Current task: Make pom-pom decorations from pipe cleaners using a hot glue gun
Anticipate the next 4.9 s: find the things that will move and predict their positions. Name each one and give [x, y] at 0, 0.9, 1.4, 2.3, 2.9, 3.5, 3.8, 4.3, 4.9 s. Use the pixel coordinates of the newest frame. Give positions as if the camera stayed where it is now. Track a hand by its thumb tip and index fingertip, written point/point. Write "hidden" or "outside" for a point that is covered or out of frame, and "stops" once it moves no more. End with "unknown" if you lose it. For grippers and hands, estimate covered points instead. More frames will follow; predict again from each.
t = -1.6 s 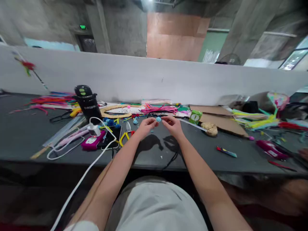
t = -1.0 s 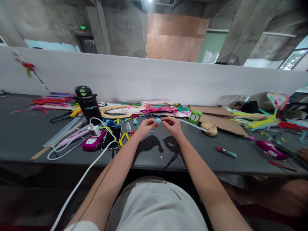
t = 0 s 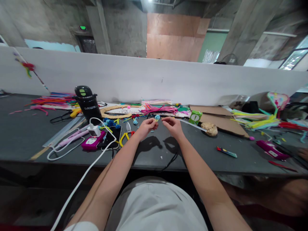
light blue pom-pom on yellow-green stem: [157, 118] [159, 122] [157, 125] [158, 125] [159, 124] [157, 120] [158, 123] stops
right hand: [163, 122]/[162, 121] [162, 127]/[160, 117] [159, 128]/[156, 126] [158, 130]/[156, 122] [162, 122]/[163, 122] [165, 120]/[163, 122] [160, 128]/[158, 118] [159, 126]/[158, 123] [160, 123]/[159, 121]

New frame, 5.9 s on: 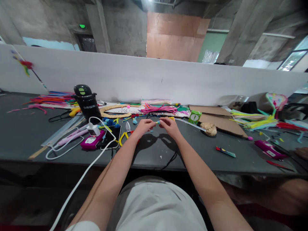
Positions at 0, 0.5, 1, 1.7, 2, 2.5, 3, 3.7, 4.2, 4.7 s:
light blue pom-pom on yellow-green stem: [158, 123] [158, 124] [155, 119] [151, 115] [150, 114] [153, 115] stops
yellow hot glue gun: [172, 119] [172, 119] [172, 119] [172, 119] [170, 120] [170, 121] [166, 119] stops
left hand: [157, 123]/[155, 126] [158, 124]/[155, 127] [153, 120]/[153, 124] [150, 118]/[150, 121] [150, 117]/[150, 120] [151, 118]/[151, 121] [147, 118]/[148, 122] stops
right hand: [160, 122]/[159, 120] [160, 122]/[159, 123] [163, 120]/[163, 126] [164, 124]/[166, 130] [169, 127]/[173, 131] [169, 127]/[172, 128] [163, 124]/[163, 126] stops

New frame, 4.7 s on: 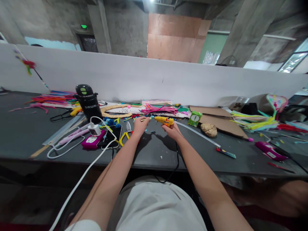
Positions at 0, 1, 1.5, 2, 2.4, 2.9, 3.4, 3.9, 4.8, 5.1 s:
light blue pom-pom on yellow-green stem: [152, 117] [152, 118] [152, 116] [152, 116] [152, 116] [154, 117] [156, 118] [157, 118] stops
small blue pipe cleaner piece: [153, 132] [153, 132] [153, 132] [153, 132] [153, 132] [155, 126] [156, 123] [156, 122] hidden hidden
left hand: [149, 119]/[150, 122] [149, 119]/[150, 122] [149, 118]/[150, 121] [149, 117]/[149, 121] [149, 117]/[150, 121] [151, 118]/[152, 122] [154, 119]/[154, 124] [155, 119]/[154, 125] stops
right hand: [163, 126]/[163, 127] [164, 126]/[165, 128] [167, 126]/[170, 125] [171, 131]/[180, 133] [153, 132]/[152, 131] [155, 125]/[154, 126] [156, 123]/[157, 125] [156, 123]/[156, 124] [160, 120]/[159, 122] [160, 121]/[160, 122]

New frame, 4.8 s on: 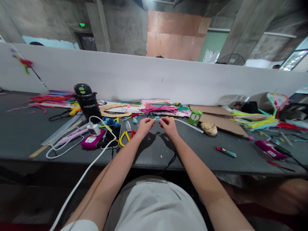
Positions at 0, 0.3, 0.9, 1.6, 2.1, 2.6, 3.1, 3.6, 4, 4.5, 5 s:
light blue pom-pom on yellow-green stem: [157, 118] [158, 119] [159, 120] [158, 119] [159, 120] [159, 120] [159, 121] [157, 118] [147, 113] [147, 113] [152, 116]
small blue pipe cleaner piece: [145, 130] [145, 130] [145, 130] [145, 130] [145, 130] [145, 130] [145, 130] [145, 130] [145, 130] [144, 128] [157, 122]
left hand: [155, 120]/[154, 124] [156, 121]/[155, 124] [157, 122]/[156, 125] [157, 120]/[155, 124] [158, 121]/[156, 125] [158, 121]/[156, 125] [158, 121]/[156, 126] [155, 119]/[154, 123] [145, 114]/[146, 118] [147, 115]/[147, 119] [151, 117]/[151, 122]
right hand: [160, 120]/[159, 121] [160, 120]/[159, 121] [160, 120]/[161, 122] [161, 119]/[160, 118] [161, 120]/[160, 119] [161, 121]/[160, 119] [161, 121]/[161, 120] [161, 121]/[161, 119] [153, 131]/[151, 130] [147, 131]/[147, 130] [158, 124]/[156, 122]

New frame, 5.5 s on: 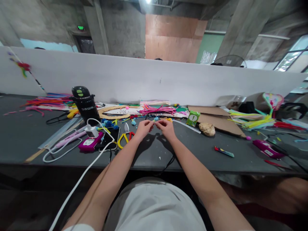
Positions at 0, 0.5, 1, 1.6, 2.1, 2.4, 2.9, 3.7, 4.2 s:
yellow hot glue gun: [169, 120] [169, 120] [169, 120] [168, 122] [169, 117] [172, 116] [165, 121] stops
right hand: [156, 123]/[156, 124] [155, 122]/[156, 125] [155, 122]/[155, 125] [164, 126]/[171, 131] [168, 125]/[170, 124] [167, 120]/[168, 122] [161, 125]/[164, 130] stops

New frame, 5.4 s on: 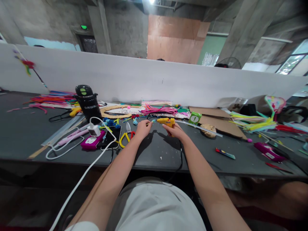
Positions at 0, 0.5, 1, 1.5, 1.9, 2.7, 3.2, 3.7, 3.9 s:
light blue pom-pom on yellow-green stem: [154, 121] [155, 119] [155, 117] [159, 119] [160, 120] [159, 122] stops
left hand: [152, 122]/[152, 126] [153, 121]/[152, 126] [153, 119]/[153, 123] [158, 122]/[156, 125] [159, 122]/[157, 126] [157, 124]/[157, 126] stops
right hand: [163, 126]/[168, 132] [166, 126]/[168, 126] [171, 129]/[180, 132] [159, 124]/[158, 127] [158, 124]/[159, 127] stops

